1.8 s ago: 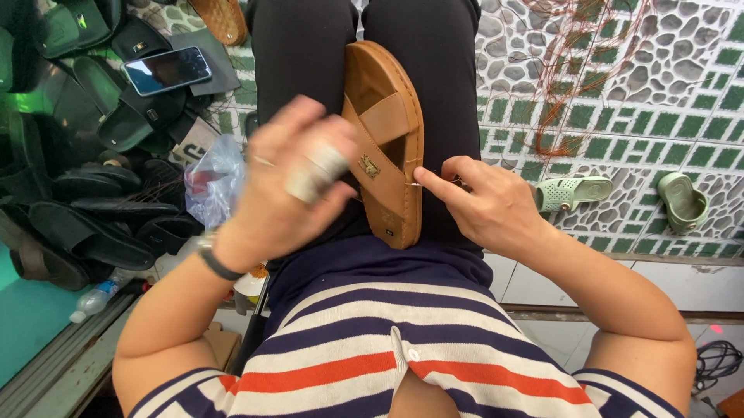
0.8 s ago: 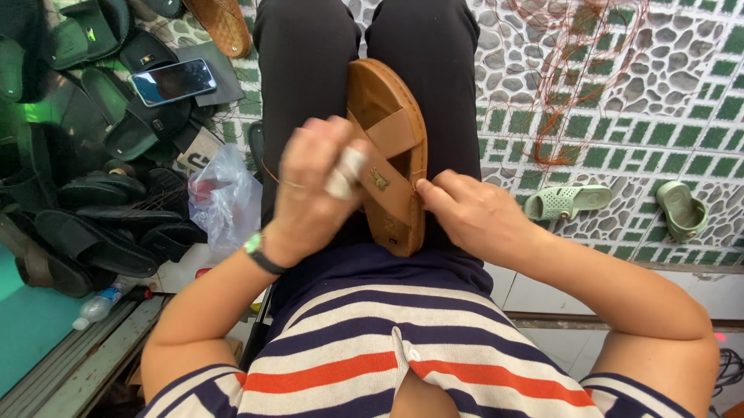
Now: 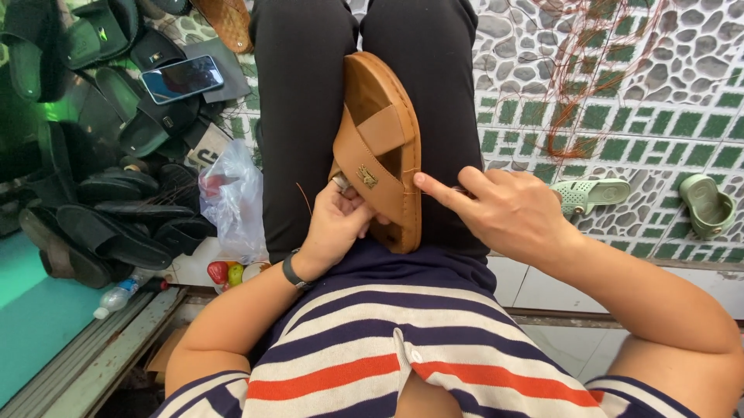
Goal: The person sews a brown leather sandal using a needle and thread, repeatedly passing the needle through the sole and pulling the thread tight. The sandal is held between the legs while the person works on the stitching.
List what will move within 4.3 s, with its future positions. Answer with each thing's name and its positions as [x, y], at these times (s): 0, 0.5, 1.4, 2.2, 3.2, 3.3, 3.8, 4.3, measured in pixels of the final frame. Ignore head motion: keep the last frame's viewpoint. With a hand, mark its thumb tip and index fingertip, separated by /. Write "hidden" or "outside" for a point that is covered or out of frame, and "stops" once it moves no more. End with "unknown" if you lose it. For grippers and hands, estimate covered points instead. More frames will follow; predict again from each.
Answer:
brown leather cross-strap sandal: [381, 151] [380, 151] [381, 149] [377, 151] [376, 146] [380, 144] [384, 146] [389, 138]
wooden-handled stitching awl needle: [463, 190] [463, 193] [453, 199] [444, 197] [462, 189] [463, 181] [447, 190] [450, 189]
orange-brown sewing thread: [306, 200] [306, 205] [309, 205] [421, 184] [331, 261] [306, 224] [259, 164] [286, 157]
left hand: [385, 204]/[373, 183] [389, 210]/[378, 177] [389, 202]/[378, 179] [365, 221]/[372, 204] [361, 234]/[386, 249] [311, 150]/[331, 171] [370, 204]/[366, 152] [398, 225]/[400, 160]
right hand: [459, 196]/[422, 179] [453, 199]/[413, 183] [419, 190]/[405, 174] [428, 211]/[429, 206] [420, 185]/[393, 165] [430, 181]/[401, 165] [440, 191]/[423, 178] [433, 191]/[423, 165]

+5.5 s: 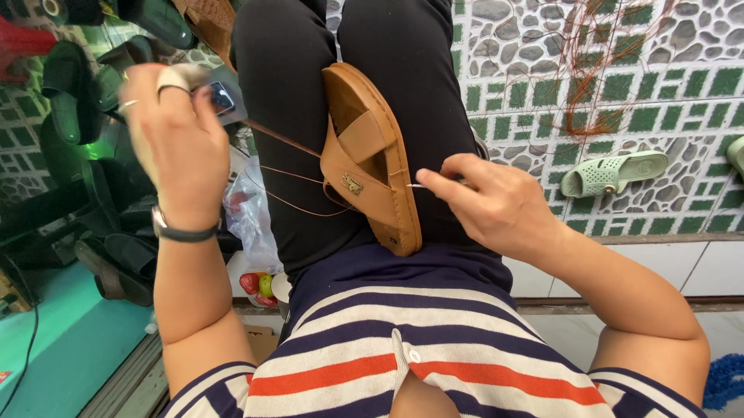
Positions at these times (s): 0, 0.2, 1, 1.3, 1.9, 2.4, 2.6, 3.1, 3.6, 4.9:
brown leather cross-strap sandal: [372, 158] [372, 141] [368, 128] [379, 140] [370, 134] [387, 151] [384, 147] [387, 139] [386, 152] [374, 151]
wooden-handled stitching awl needle: [453, 183] [454, 179] [465, 183] [446, 189] [417, 180] [468, 184] [529, 167] [466, 189] [470, 183] [460, 204]
orange-brown sewing thread: [285, 142] [262, 118] [279, 141] [280, 122] [284, 154] [297, 138] [429, 153] [297, 135] [286, 152] [426, 142]
left hand: [202, 93]/[209, 76] [341, 183]/[352, 146] [392, 169]/[392, 153] [401, 180]/[380, 174] [376, 177]/[379, 163] [387, 177]/[388, 157] [355, 148]/[355, 137] [390, 215]/[392, 177] [368, 184]/[375, 157] [350, 203]/[353, 191]
right hand: [452, 179]/[425, 171] [455, 173]/[410, 169] [416, 181]/[407, 166] [421, 188]/[414, 176] [419, 191]/[409, 166] [449, 184]/[415, 159] [503, 169]/[460, 141] [432, 188]/[455, 201] [431, 177]/[427, 178] [479, 161]/[476, 163]

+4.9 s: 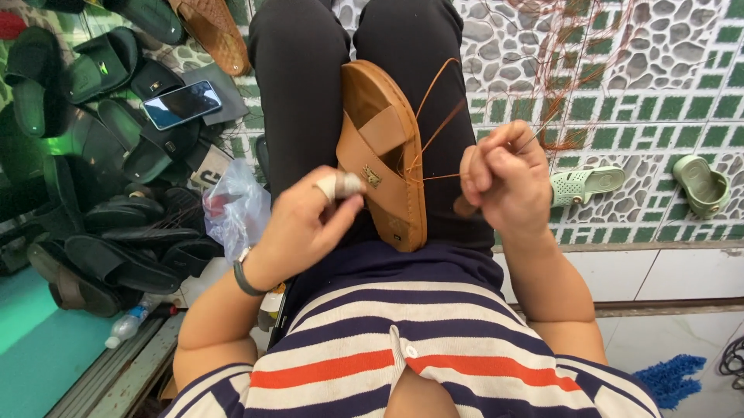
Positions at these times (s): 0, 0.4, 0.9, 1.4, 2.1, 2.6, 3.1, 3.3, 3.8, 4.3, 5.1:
brown leather cross-strap sandal: [384, 153] [394, 166] [383, 156] [384, 132] [382, 146] [383, 133] [379, 138] [383, 134] [386, 129] [385, 143] [380, 142]
wooden-handled stitching awl needle: [467, 203] [497, 244] [634, 149] [458, 180] [461, 173] [488, 177] [437, 176] [434, 179] [459, 183] [450, 192] [447, 193]
orange-brown sewing thread: [437, 145] [449, 181] [445, 170] [462, 131] [304, 142] [299, 138] [289, 134] [299, 139] [303, 139] [387, 169] [390, 176]
left hand: [361, 202]/[363, 191] [428, 136]/[404, 142] [218, 74]/[182, 16] [379, 138]/[386, 165] [209, 144]/[166, 131] [407, 188]/[398, 146] [398, 198]/[386, 193] [387, 170]/[398, 160] [411, 188]/[412, 158] [375, 185]/[373, 119] [381, 200]/[384, 148]
right hand: [487, 163]/[483, 166] [475, 237]/[473, 234] [614, 127]/[624, 110] [440, 159]/[398, 154] [448, 176]/[419, 166] [448, 174]/[422, 158] [428, 182]/[419, 161] [425, 182]/[425, 162] [447, 187]/[421, 166] [423, 192]/[423, 193] [410, 193]/[403, 185]

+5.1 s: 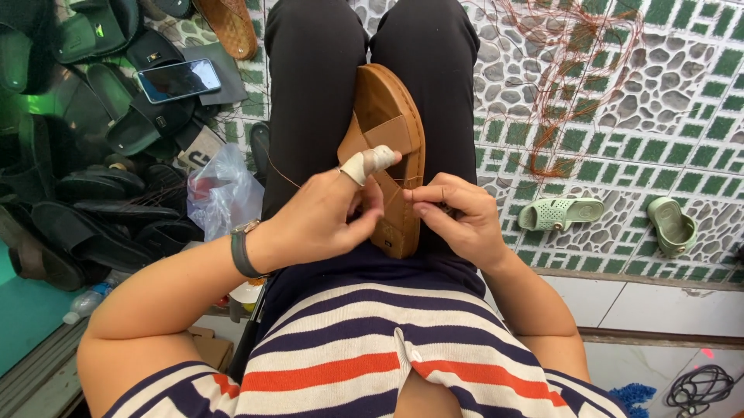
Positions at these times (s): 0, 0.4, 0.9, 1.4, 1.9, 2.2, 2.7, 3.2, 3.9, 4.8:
brown leather cross-strap sandal: [389, 151] [387, 159] [394, 157] [387, 157] [387, 153] [395, 135] [393, 152] [392, 144] [393, 151] [389, 156]
wooden-handled stitching awl needle: [449, 210] [648, 220] [457, 194] [453, 187] [455, 186] [460, 183] [461, 182] [471, 186] [435, 187] [451, 198]
orange-brown sewing thread: [395, 186] [402, 179] [403, 175] [326, 129] [347, 143] [328, 137] [300, 127] [303, 133] [313, 128] [393, 179]
left hand: [383, 209]/[393, 158] [287, 107]/[292, 121] [372, 193]/[367, 204] [313, 119]/[293, 65] [390, 98]/[395, 122] [416, 194]/[421, 155] [379, 170]/[369, 164] [413, 190]/[395, 160] [406, 183]/[398, 162] [358, 191]/[382, 133]
right hand: [411, 205]/[406, 197] [693, 202]/[695, 228] [436, 174]/[432, 170] [434, 165]/[407, 161] [447, 164]/[409, 160] [433, 193]/[426, 161] [456, 185]/[425, 170] [437, 180]/[422, 166] [428, 187]/[425, 168] [423, 195]/[412, 198]

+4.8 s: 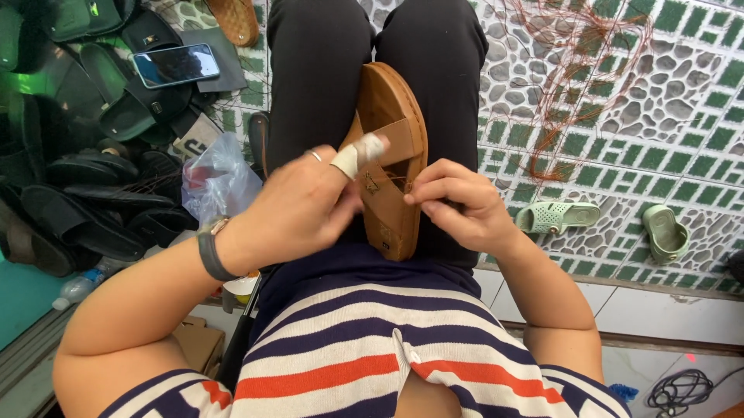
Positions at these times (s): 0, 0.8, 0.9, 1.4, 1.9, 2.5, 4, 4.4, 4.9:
brown leather cross-strap sandal: [391, 160] [389, 164] [389, 164] [395, 154] [395, 165] [395, 151] [385, 140] [395, 155] [398, 160]
wooden-handled stitching awl needle: [451, 204] [474, 187] [488, 183] [467, 196] [458, 180] [464, 176] [447, 180] [450, 177] [485, 185]
orange-brown sewing thread: [393, 183] [395, 173] [416, 178] [410, 177] [354, 197] [310, 110] [307, 122] [313, 126] [442, 178]
left hand: [357, 194]/[384, 136] [330, 156]/[328, 97] [344, 162]/[357, 110] [360, 164]/[334, 176] [402, 136]/[392, 144] [383, 174]/[377, 150] [408, 215]/[404, 210] [405, 187]/[406, 153] [426, 205]/[415, 145]
right hand: [423, 201]/[411, 203] [451, 175]/[463, 154] [467, 152]/[467, 151] [447, 189]/[448, 151] [428, 172]/[420, 144] [458, 171]/[429, 163] [437, 183]/[427, 165] [443, 184]/[423, 167] [476, 194]/[468, 151]

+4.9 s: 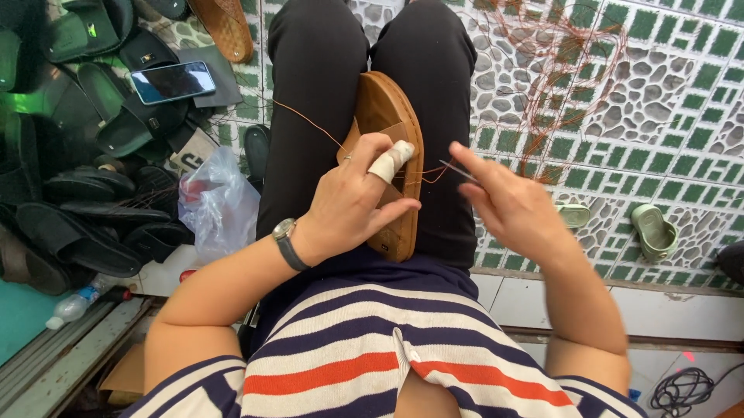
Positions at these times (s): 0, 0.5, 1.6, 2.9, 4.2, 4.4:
brown leather cross-strap sandal: [389, 157] [365, 167] [361, 206] [344, 186] [341, 191] [343, 176]
wooden-handled stitching awl needle: [474, 180] [712, 305] [443, 245] [385, 180] [391, 188] [382, 188]
orange-brown sewing thread: [432, 174] [311, 128] [302, 139] [270, 108] [328, 154] [336, 160]
left hand: [419, 201]/[405, 143] [431, 229]/[417, 227] [371, 243]/[367, 159] [359, 214]/[345, 166] [304, 204]/[326, 195] [327, 162]/[332, 144]
right hand: [466, 189]/[456, 147] outside/[739, 269] [422, 256]/[420, 228] [384, 180]/[356, 155] [374, 185]/[372, 167] [368, 187]/[366, 169]

